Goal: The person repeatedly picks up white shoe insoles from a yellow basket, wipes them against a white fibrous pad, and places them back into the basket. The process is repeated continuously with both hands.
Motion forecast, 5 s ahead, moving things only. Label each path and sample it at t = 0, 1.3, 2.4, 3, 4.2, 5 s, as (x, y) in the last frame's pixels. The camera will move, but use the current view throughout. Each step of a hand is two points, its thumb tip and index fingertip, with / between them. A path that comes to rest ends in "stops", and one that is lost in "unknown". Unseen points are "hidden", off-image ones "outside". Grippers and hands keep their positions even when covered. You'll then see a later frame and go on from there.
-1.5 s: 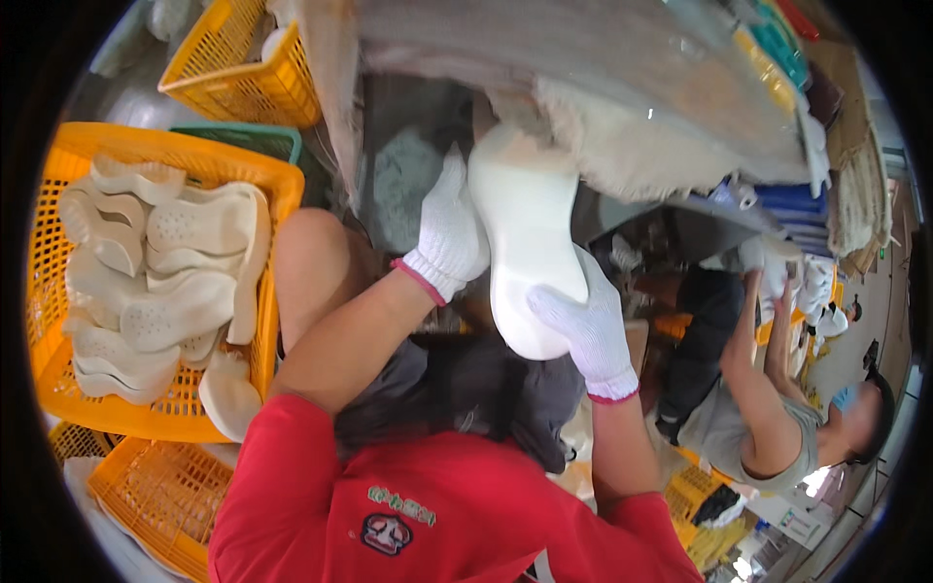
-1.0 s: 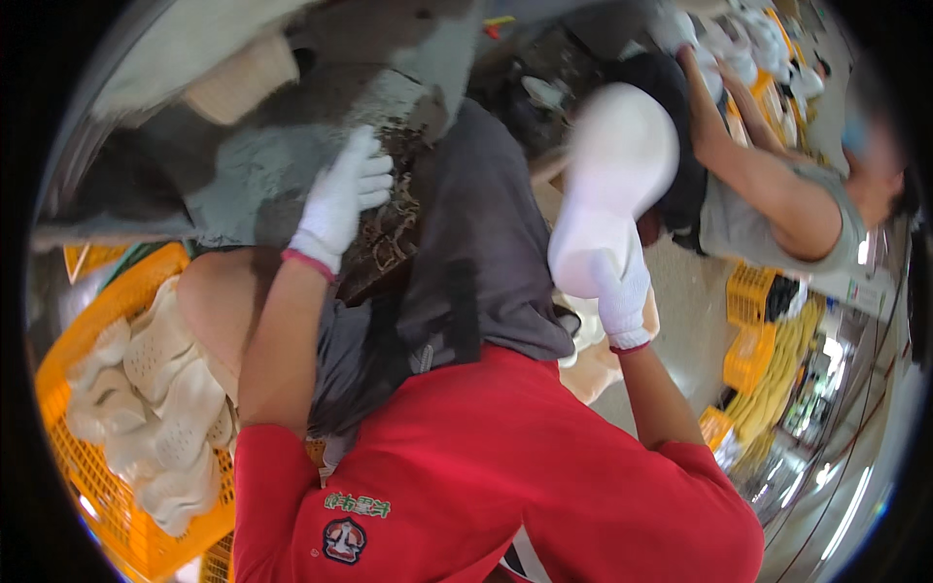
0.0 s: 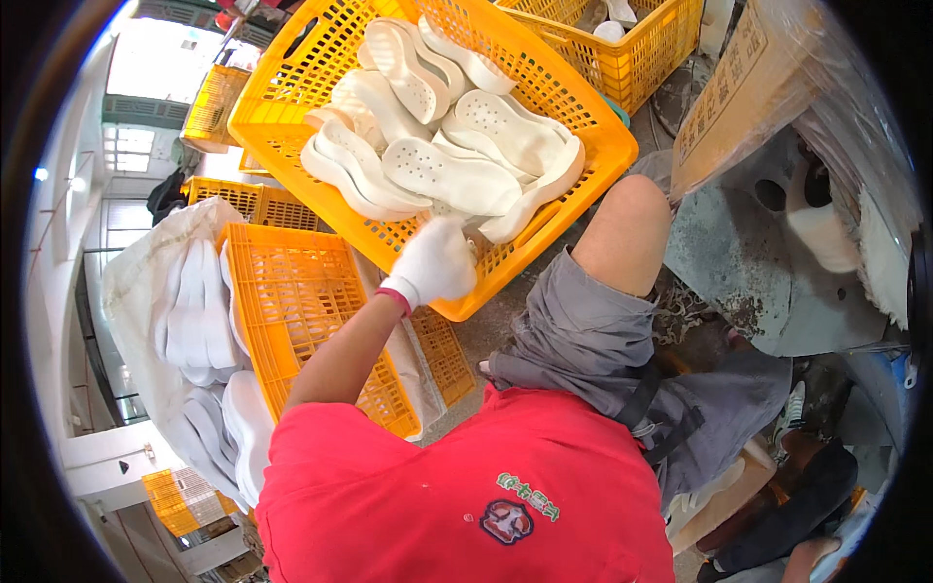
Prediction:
white shoe insole: (455, 233) (822, 302) (788, 284) (806, 321) (768, 314) (787, 253)
left hand: (460, 242)/(450, 207) (799, 237)/(791, 232) (767, 255)/(744, 225) (808, 272)/(817, 298) (779, 208)/(805, 253) (766, 213)/(780, 224)
right hand: (692, 498)/(709, 489) (843, 337)/(850, 319) (841, 297)/(843, 293) (778, 366)/(793, 337) (738, 321)/(756, 304) (760, 258)/(783, 259)

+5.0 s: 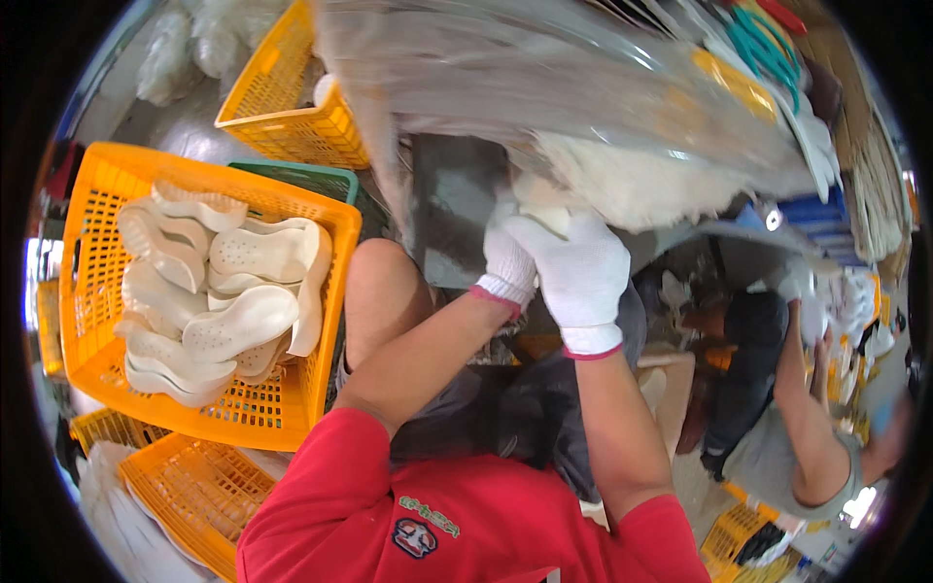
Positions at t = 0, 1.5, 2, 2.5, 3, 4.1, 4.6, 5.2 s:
white shoe insole: (545, 216) (574, 293) (560, 266) (573, 259) (541, 232) hidden hidden hidden
white shoe insole: (241, 324) (241, 324) (241, 324) (241, 324) (241, 324) (232, 306) (640, 326) (579, 223)
left hand: (510, 187)/(534, 185) (529, 197)/(554, 197) (512, 183)/(535, 182) (536, 192)/(559, 196) (514, 185)/(535, 186) (236, 277)/(236, 262) (603, 278)/(594, 257) (547, 202)/(512, 193)
right hand: (513, 246)/(543, 225) (584, 356)/(579, 303) (575, 290)/(568, 248) (600, 299)/(588, 274) (547, 261)/(550, 239) (644, 429)/(663, 404) (666, 390)/(677, 367) (642, 220)/(629, 207)

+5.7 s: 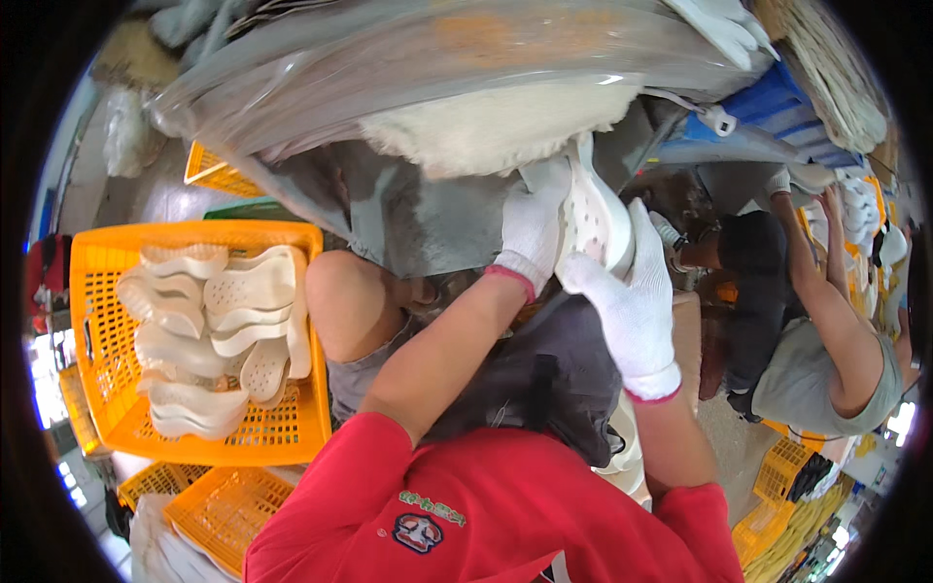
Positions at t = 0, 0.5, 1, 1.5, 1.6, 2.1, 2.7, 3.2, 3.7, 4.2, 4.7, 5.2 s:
white shoe insole: (595, 219) (501, 195) (568, 207) (486, 217) (487, 213) (492, 245) (481, 183) (481, 187) (480, 206) (500, 255) (531, 284) (517, 279)
left hand: (552, 164)/(567, 173) (480, 184)/(454, 185) (546, 172)/(554, 176) (468, 159)/(492, 166) (477, 173)/(496, 174) (483, 154)/(507, 152) (480, 153)/(491, 147) (444, 169)/(478, 169) (455, 168)/(477, 159) (458, 174)/(495, 174) (454, 184)/(502, 171) (452, 193)/(473, 173)
right hand: (569, 248)/(620, 186) (569, 153)/(571, 146) (578, 272)/(559, 234) (489, 239)/(475, 195) (488, 241)/(489, 201) (457, 258)/(465, 208) (462, 234)/(478, 196) (441, 200)/(474, 196) (441, 224)/(472, 181) (483, 297)/(497, 248) (557, 365)/(558, 324) (525, 365)/(541, 323)

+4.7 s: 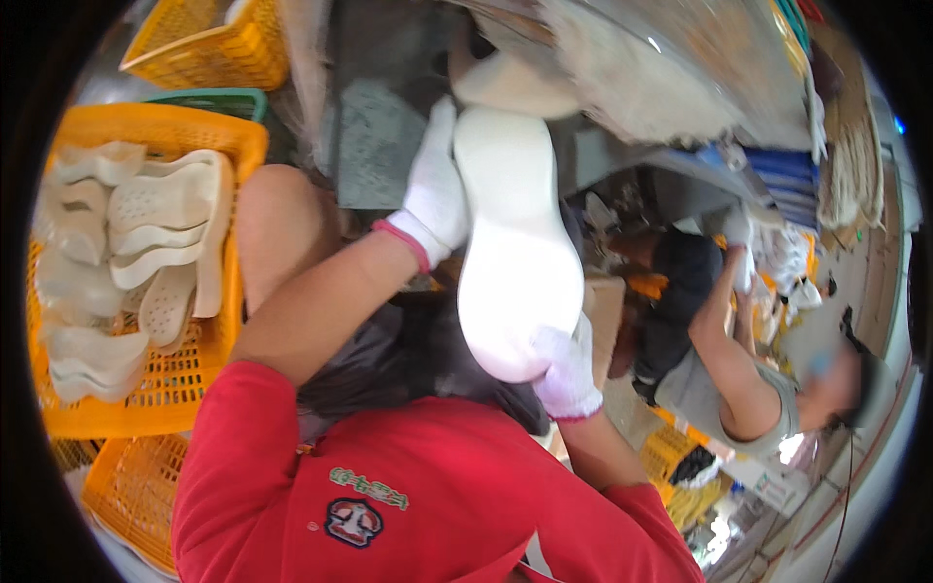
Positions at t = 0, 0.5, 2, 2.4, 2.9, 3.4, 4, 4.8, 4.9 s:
white shoe insole: (216, 233) (216, 233) (596, 222) (470, 143) (587, 162) (461, 177) (484, 190) (494, 222) (481, 201)
left hand: (447, 114)/(500, 116) (441, 123)/(472, 108) (563, 143)/(568, 138) (447, 134)/(415, 108) (568, 109)/(562, 121) (513, 166)/(486, 142) (473, 95)/(536, 125) (470, 99)/(503, 119) (466, 68)/(502, 95)
right hand: (532, 331)/(530, 288) (493, 326)/(508, 283) (606, 283)/(638, 251) (584, 128)/(569, 116) (584, 199)/(658, 170) (576, 115)/(575, 109) (503, 245)/(502, 199) (466, 227)/(487, 146) (457, 202)/(488, 130)

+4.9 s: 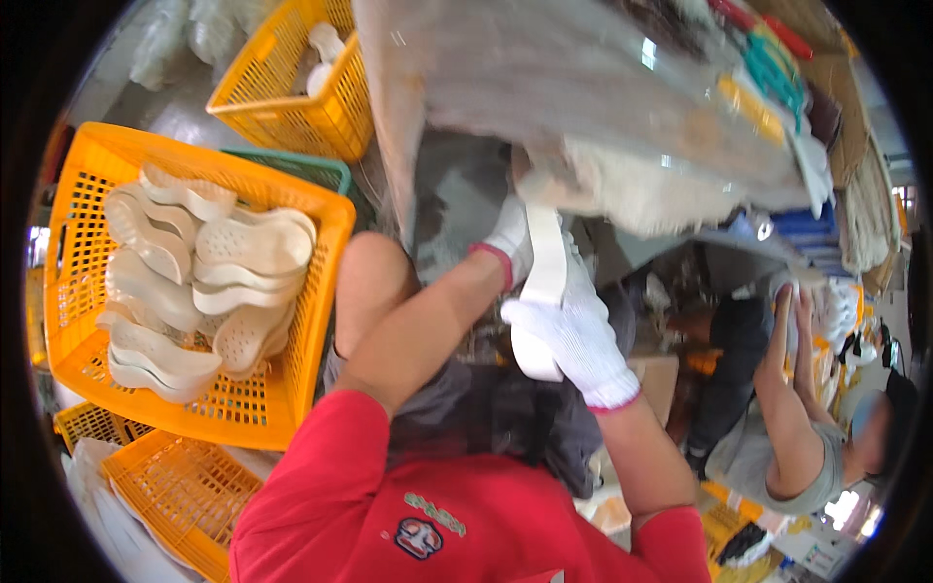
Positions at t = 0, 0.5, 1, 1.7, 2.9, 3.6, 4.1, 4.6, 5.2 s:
white shoe insole: (542, 284) (551, 249) (539, 243) (544, 312) (644, 330) hidden hidden hidden hidden
white shoe insole: (252, 243) (252, 243) (252, 243) (252, 243) (252, 243) (243, 312) (615, 318) (554, 227) (634, 250)
left hand: (526, 162)/(559, 187) (517, 168)/(560, 178) (511, 181)/(540, 191) (522, 185)/(555, 189) (452, 256)/(451, 257) (214, 337)/(197, 301) (589, 259)/(594, 255) (529, 205)/(500, 180) (611, 207)/(611, 222)
right hand: (517, 287)/(545, 224) (538, 304)/(564, 285) (523, 274)/(557, 243) (532, 293)/(543, 243) (624, 385)/(638, 355) (582, 377)/(584, 341) (653, 388)/(667, 354) (642, 228)/(636, 214) (635, 291)/(699, 255)

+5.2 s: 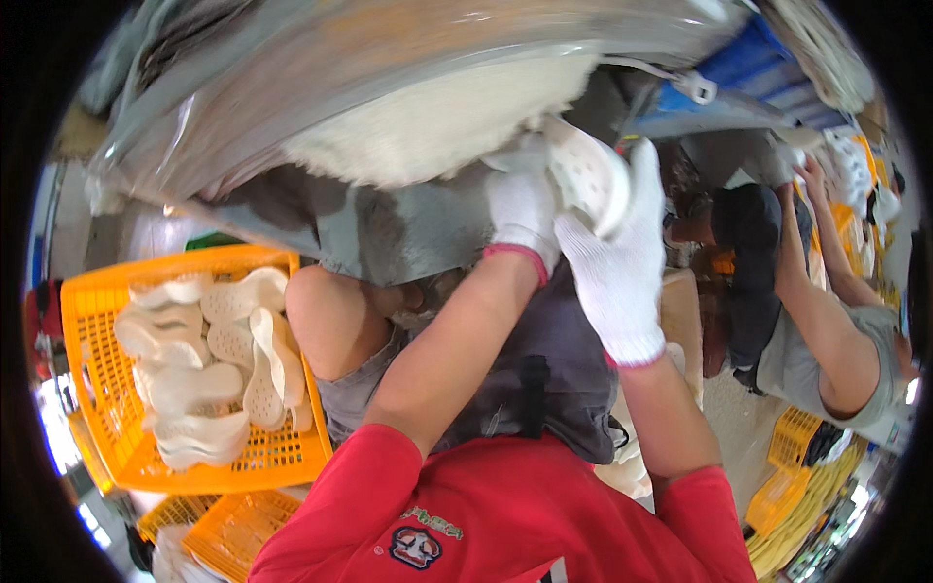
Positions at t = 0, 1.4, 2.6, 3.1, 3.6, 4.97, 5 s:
white shoe insole: (583, 175) (477, 191) (485, 213) (465, 180) (489, 226) hidden hidden
white shoe insole: (277, 357) (277, 357) (277, 357) (277, 357) (277, 357) (261, 331) (270, 328)
left hand: (529, 141)/(542, 155) (420, 149)/(463, 149) (428, 141)/(462, 132) (423, 169)/(443, 153) (417, 170)/(475, 164) (288, 369)/(279, 352) (299, 376)/(291, 360)
right hand: (570, 224)/(635, 155) (462, 235)/(452, 201) (448, 261)/(469, 230) (420, 226)/(451, 189) (454, 293)/(456, 243) (617, 344)/(634, 307) (604, 347)/(615, 302)

